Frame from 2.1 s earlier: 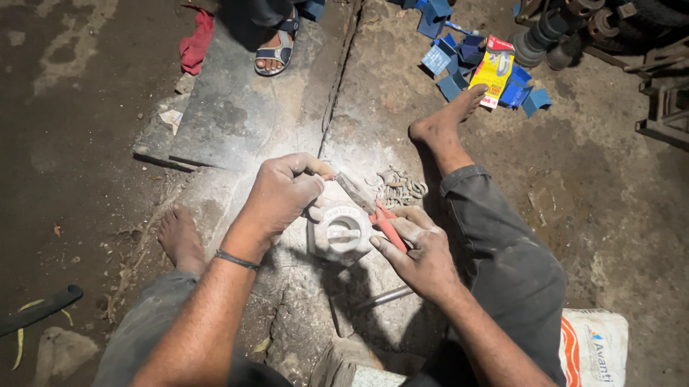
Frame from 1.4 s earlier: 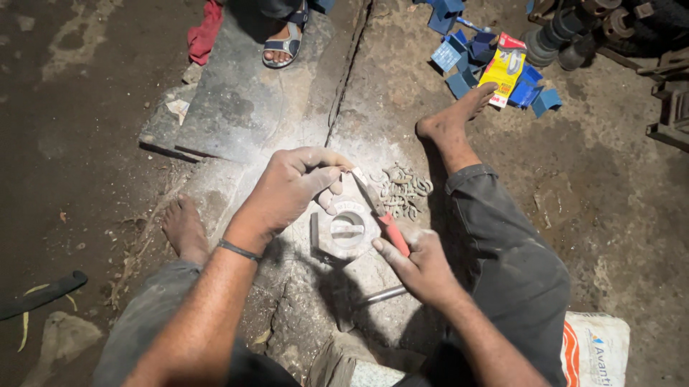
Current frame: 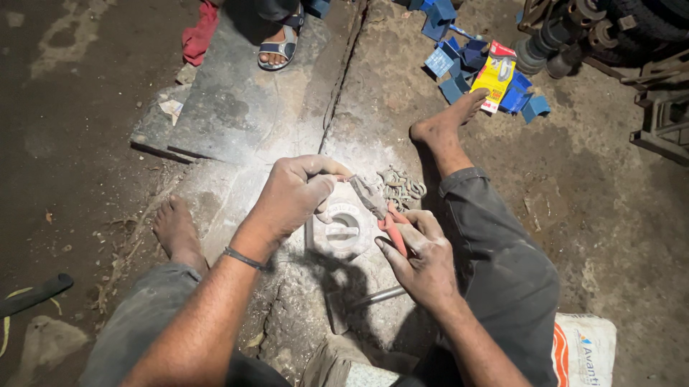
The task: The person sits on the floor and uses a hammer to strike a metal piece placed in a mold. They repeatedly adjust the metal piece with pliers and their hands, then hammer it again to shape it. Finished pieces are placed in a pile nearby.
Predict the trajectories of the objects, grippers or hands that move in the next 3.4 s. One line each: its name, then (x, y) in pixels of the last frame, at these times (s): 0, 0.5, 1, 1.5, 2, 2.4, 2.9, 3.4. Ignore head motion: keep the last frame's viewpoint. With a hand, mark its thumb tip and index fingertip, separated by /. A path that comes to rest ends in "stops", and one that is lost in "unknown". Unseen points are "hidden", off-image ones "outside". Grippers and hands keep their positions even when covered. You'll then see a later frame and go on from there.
red-handled pliers: (384, 215) (382, 210) (376, 217) (337, 221) (333, 219) (375, 231) hidden hidden
small copper metal piece: (344, 178) (341, 179) (340, 177) (332, 145) (300, 127) hidden hidden hidden
left hand: (331, 182)/(346, 179) (333, 184)/(342, 177) (336, 179)/(342, 174) (325, 147)/(330, 157) (295, 131)/(298, 145) (307, 130)/(309, 140) (199, 89)/(213, 100) (287, 134)/(276, 140)
right hand: (383, 244)/(386, 220) (385, 245)/(391, 216) (373, 247)/(376, 221) (337, 250)/(332, 278) (323, 261)/(334, 275) (349, 217)/(363, 221) (438, 113)/(449, 115) (472, 121)/(484, 115)

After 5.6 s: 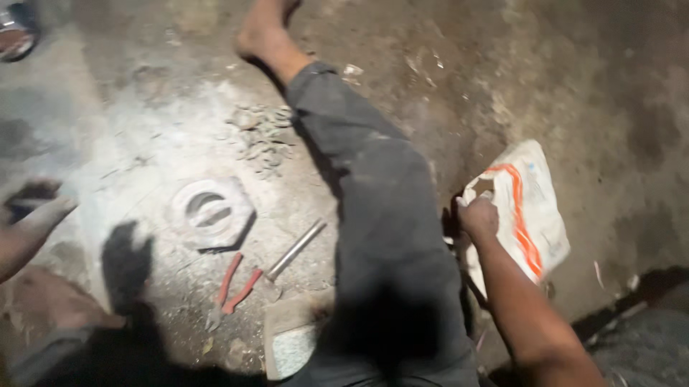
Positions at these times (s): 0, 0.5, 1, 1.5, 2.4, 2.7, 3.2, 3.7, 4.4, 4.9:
metal-handled hammer: (280, 268) (280, 268) (280, 268) (280, 268) (252, 271) (251, 243) (231, 224) (217, 226) (232, 232) (240, 235)
small copper metal piece: hidden hidden hidden hidden (164, 249) (176, 249) (194, 248) (185, 241) hidden hidden
white sack with orange stripe: (519, 218) (472, 223) stops
left hand: (68, 202)/(46, 184) (92, 196)/(69, 180) (106, 209)/(88, 188) (123, 197)/(126, 190) (150, 255)/(154, 251) (188, 252)/(185, 246) (192, 247)/(189, 246) (183, 248)/(185, 246) (188, 250)/(190, 240) (176, 249)/(173, 236)
right hand: (457, 201)/(469, 205) (272, 131)/(274, 124) (286, 163)/(291, 156) (187, 231)/(197, 223) (282, 281)/(282, 265) (261, 275)/(282, 267) (241, 251)/(257, 250) (231, 254)/(248, 244) (241, 254)/(250, 253) (260, 247)/(270, 247)

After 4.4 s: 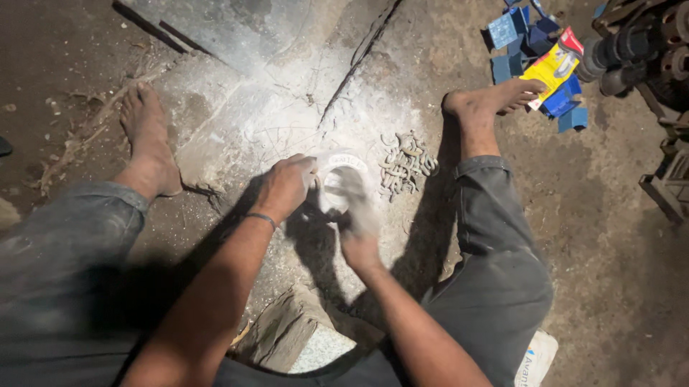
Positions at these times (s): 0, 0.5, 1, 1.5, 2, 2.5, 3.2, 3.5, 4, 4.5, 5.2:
metal-handled hammer: (351, 193) (337, 197) (344, 195) (402, 162) (384, 163) (345, 175) (402, 176) (348, 177) (355, 176) (363, 173) (387, 184)
left hand: (307, 173)/(314, 167) (306, 165)/(313, 155) (298, 158)/(308, 148) (314, 175)/(321, 175) (314, 173)/(314, 168) (308, 170)/(312, 162) (312, 177)/(312, 170) (311, 175)/(312, 168) (311, 175)/(314, 168) (314, 173)/(317, 167) (318, 163)/(324, 156)
right hand: (344, 214)/(347, 219) (343, 219)/(349, 226) (344, 217)/(356, 222) (372, 196)/(382, 214) (360, 194)/(371, 215) (343, 201)/(353, 213) (365, 199)/(372, 206) (339, 208)/(350, 223) (347, 208)/(353, 222) (348, 204)/(360, 222) (360, 200)/(361, 189)

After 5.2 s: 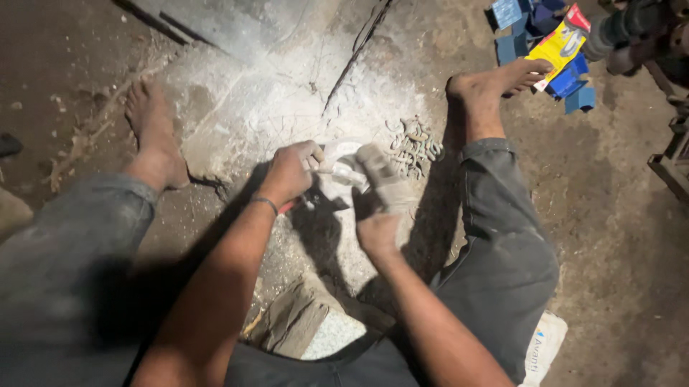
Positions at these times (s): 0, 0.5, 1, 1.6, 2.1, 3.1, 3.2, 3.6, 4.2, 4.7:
metal-handled hammer: (382, 183) (357, 167) (365, 163) (380, 162) (383, 175) (385, 159) (384, 160) (375, 157) (405, 218) (365, 187)
small copper metal piece: (321, 172) (320, 170) (317, 173) (324, 171) (327, 168) (333, 163) (316, 154) (306, 162) (323, 164) (322, 166)
left hand: (314, 164)/(319, 158) (311, 170)/(314, 163) (310, 171)/(311, 169) (314, 166)/(317, 161) (308, 174)/(313, 170) (335, 164)/(338, 161) (317, 155)/(322, 150) (306, 164)/(313, 160) (312, 167)/(314, 162) (312, 167)/(314, 162)
right hand: (356, 199)/(356, 189) (348, 197)/(363, 217) (355, 192)/(359, 216) (364, 183)/(367, 212) (363, 202)/(368, 230) (353, 192)/(354, 193) (354, 193)/(355, 196) (360, 192)/(367, 194) (344, 197)/(357, 196) (341, 202)/(353, 220)

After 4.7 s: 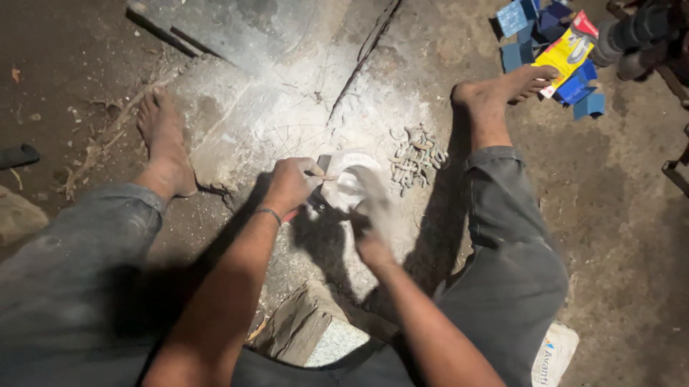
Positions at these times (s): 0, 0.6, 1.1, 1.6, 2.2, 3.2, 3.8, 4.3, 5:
metal-handled hammer: (369, 199) (349, 189) (349, 186) (352, 181) (346, 186) (344, 186) (350, 179) (367, 173) (360, 191)
left hand: (318, 180)/(320, 174) (318, 181)/(321, 175) (315, 177)/(318, 172) (314, 174)/(316, 171) (318, 174)/(320, 171) (317, 177)/(320, 172) (320, 176)/(320, 171) (315, 171)/(316, 159) (311, 169)/(320, 160)

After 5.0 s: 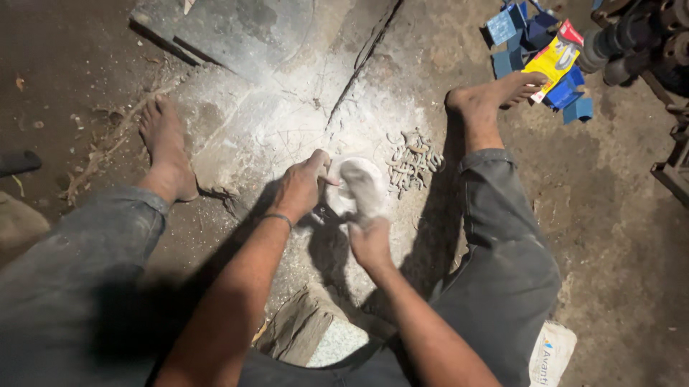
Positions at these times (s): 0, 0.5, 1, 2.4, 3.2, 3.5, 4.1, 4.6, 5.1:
metal-handled hammer: (364, 191) (359, 183) (352, 187) (339, 226) (363, 262) stops
left hand: (315, 169)/(325, 160) (317, 166)/(325, 158) (315, 170)/(325, 156) (323, 171)/(325, 171) (414, 174)/(409, 169) (435, 81)/(434, 78) (347, 67)/(349, 61) (360, 95)/(357, 90) (373, 112)/(387, 106)
right hand: (350, 219)/(358, 230) (351, 214)/(356, 222) (351, 217)/(360, 225) (368, 253)/(376, 247) (405, 204)/(408, 200) (323, 148)/(325, 141) (379, 201)/(381, 194) (359, 205)/(363, 203) (410, 139)/(414, 147)

